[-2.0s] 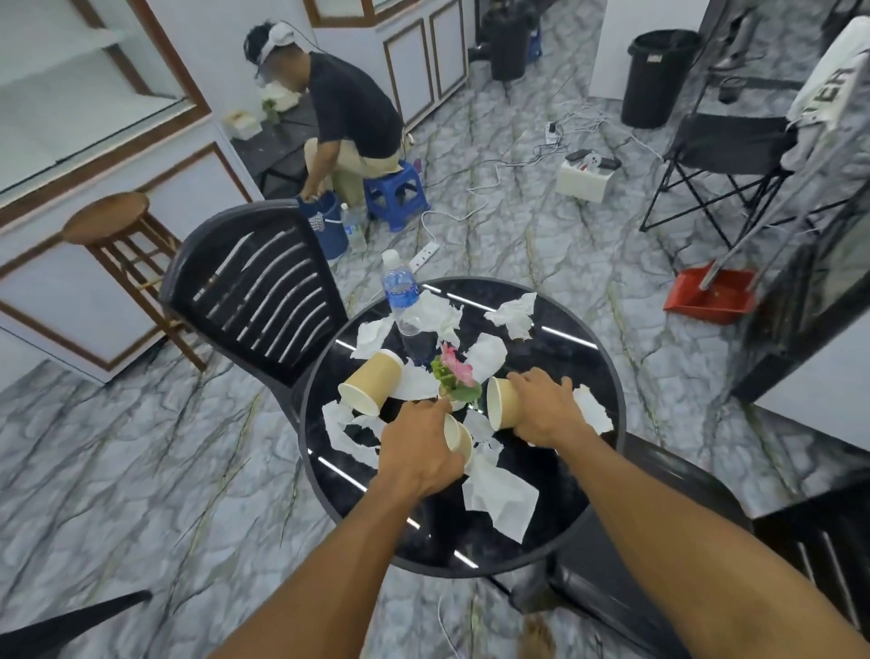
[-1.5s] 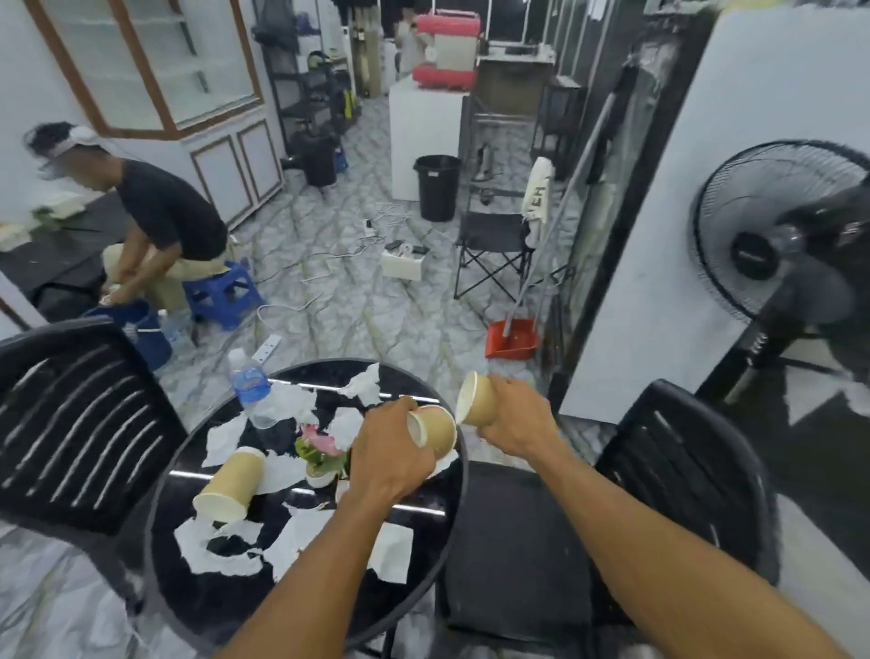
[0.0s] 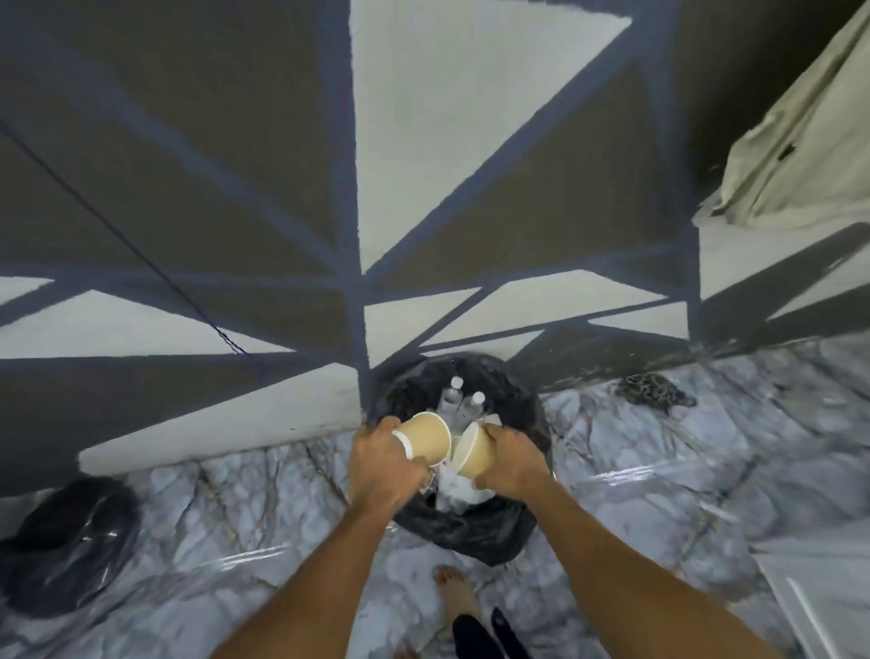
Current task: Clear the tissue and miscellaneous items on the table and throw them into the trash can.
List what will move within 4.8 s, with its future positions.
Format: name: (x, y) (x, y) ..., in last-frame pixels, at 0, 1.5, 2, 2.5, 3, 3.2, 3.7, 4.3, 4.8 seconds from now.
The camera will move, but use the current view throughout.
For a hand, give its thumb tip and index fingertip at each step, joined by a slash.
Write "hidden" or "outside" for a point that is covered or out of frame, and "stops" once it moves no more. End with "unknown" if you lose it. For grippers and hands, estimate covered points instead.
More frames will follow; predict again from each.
brown paper cup: (423, 438) (480, 439) stops
brown paper cup: (474, 450) (463, 495) stops
left hand: (424, 463)/(404, 425) (354, 489)/(339, 458) outside unknown
right hand: (470, 488)/(484, 430) (389, 471)/(376, 436) outside unknown

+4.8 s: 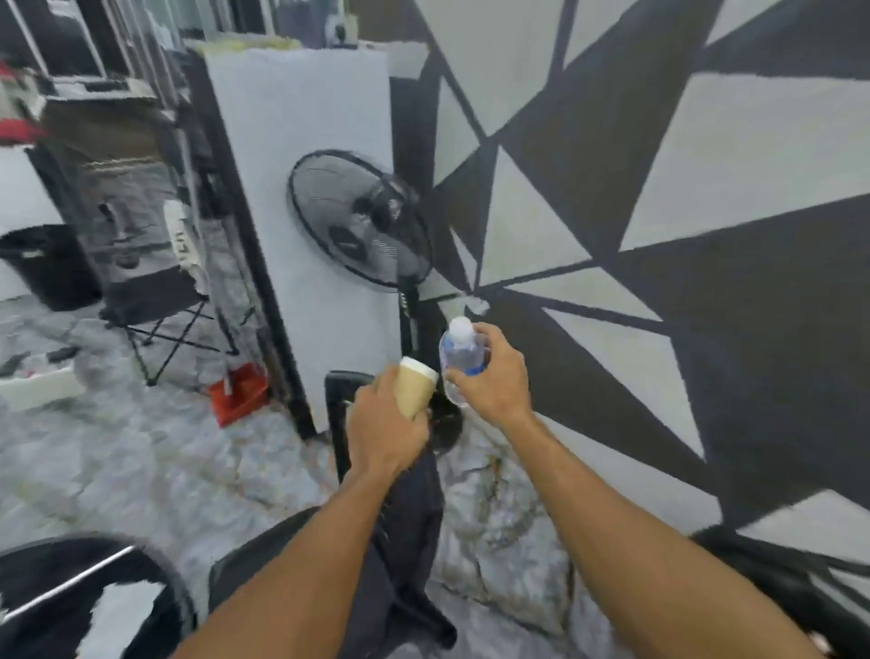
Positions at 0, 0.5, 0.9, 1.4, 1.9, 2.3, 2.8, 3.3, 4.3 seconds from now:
brown paper cup: (415, 387) (693, 472) (791, 580) (818, 634) outside outside outside stops
plastic water bottle with blue label: (462, 360) (802, 522) outside outside outside outside outside stops
bunch of white tissues: (120, 616) (120, 616) (120, 616) (120, 616) (120, 616) (120, 616) (120, 616) (120, 616) outside
left hand: (428, 406)/(396, 363) (725, 481)/(712, 429) (839, 571)/(840, 525) outside outside outside (699, 492)/(686, 459) (387, 468)/(368, 435) outside
right hand: (447, 371)/(469, 335) (793, 504)/(842, 489) outside outside outside outside (721, 508)/(709, 493) (406, 465)/(391, 448) outside

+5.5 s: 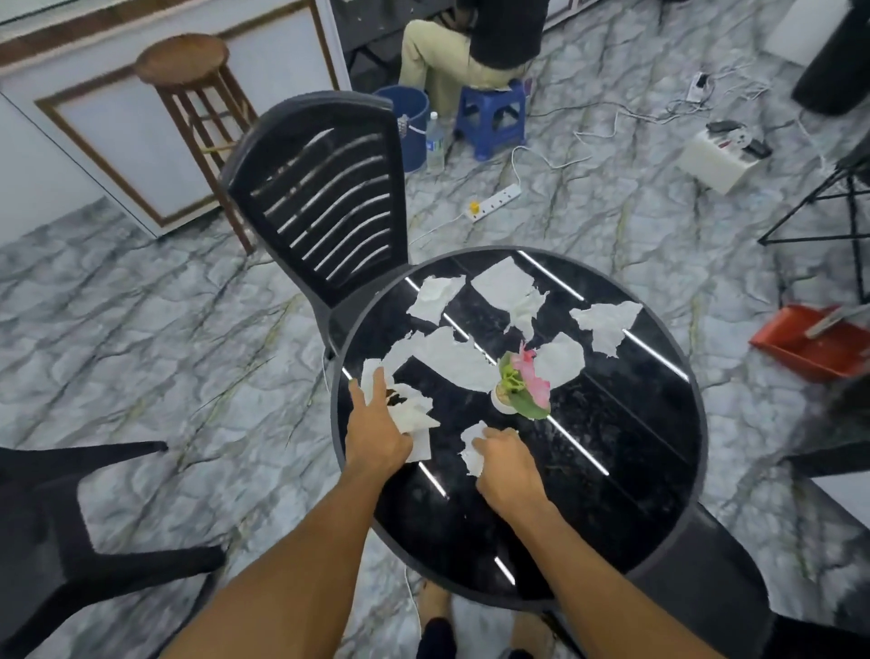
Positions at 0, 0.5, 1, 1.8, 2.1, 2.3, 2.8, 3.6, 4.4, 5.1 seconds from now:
bunch of white tissues: (415, 421) (451, 442) (598, 536) hidden hidden hidden hidden hidden hidden hidden
left hand: (400, 437)/(380, 372) (455, 467)/(441, 467) (575, 542)/(567, 539) unknown
right hand: (491, 469)/(479, 464) (486, 459)/(486, 471) (601, 534)/(602, 523) unknown

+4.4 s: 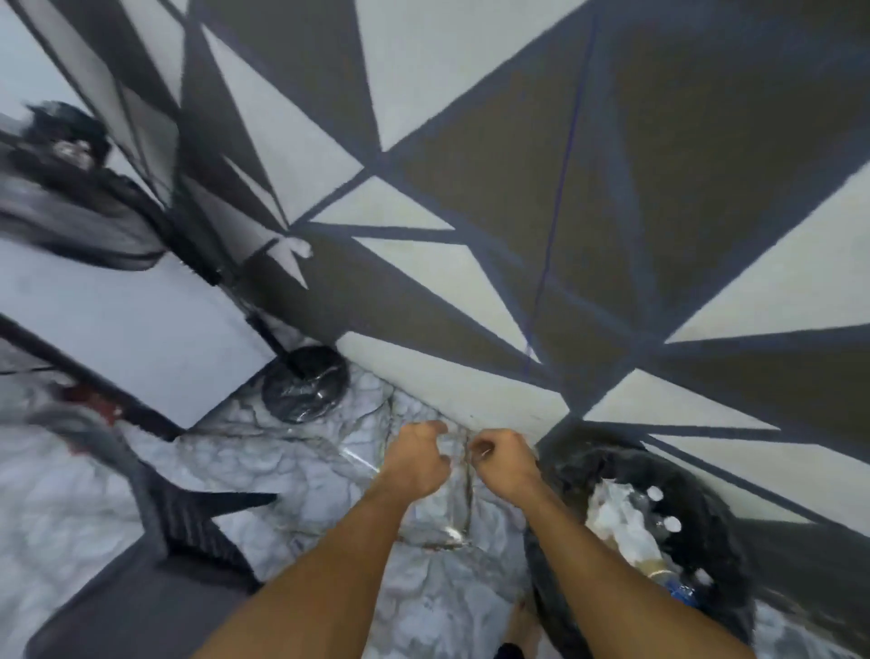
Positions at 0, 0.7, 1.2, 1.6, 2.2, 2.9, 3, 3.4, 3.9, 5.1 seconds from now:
bunch of white tissues: outside outside outside outside outside outside outside outside outside (273, 413)
left hand: (449, 456)/(444, 430) outside outside outside outside outside outside outside outside (234, 416)/(208, 437)
right hand: (477, 458)/(467, 453) outside outside outside outside outside outside outside outside (263, 414)/(263, 401)

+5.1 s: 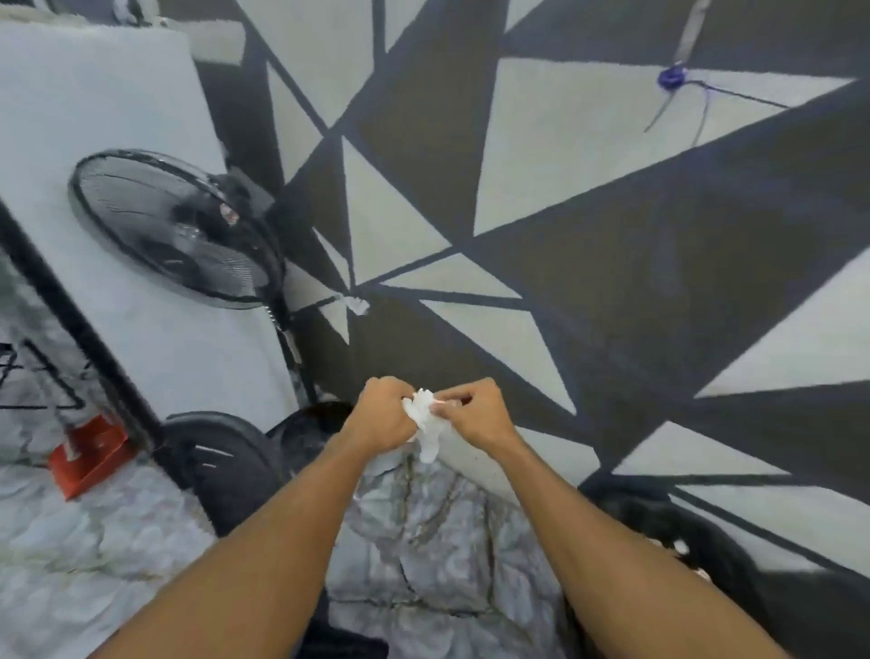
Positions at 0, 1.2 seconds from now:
bunch of white tissues: (426, 419) (749, 501)
left hand: (422, 410)/(401, 425) (739, 485)/(748, 484)
right hand: (436, 412)/(435, 402) (754, 514)/(754, 507)

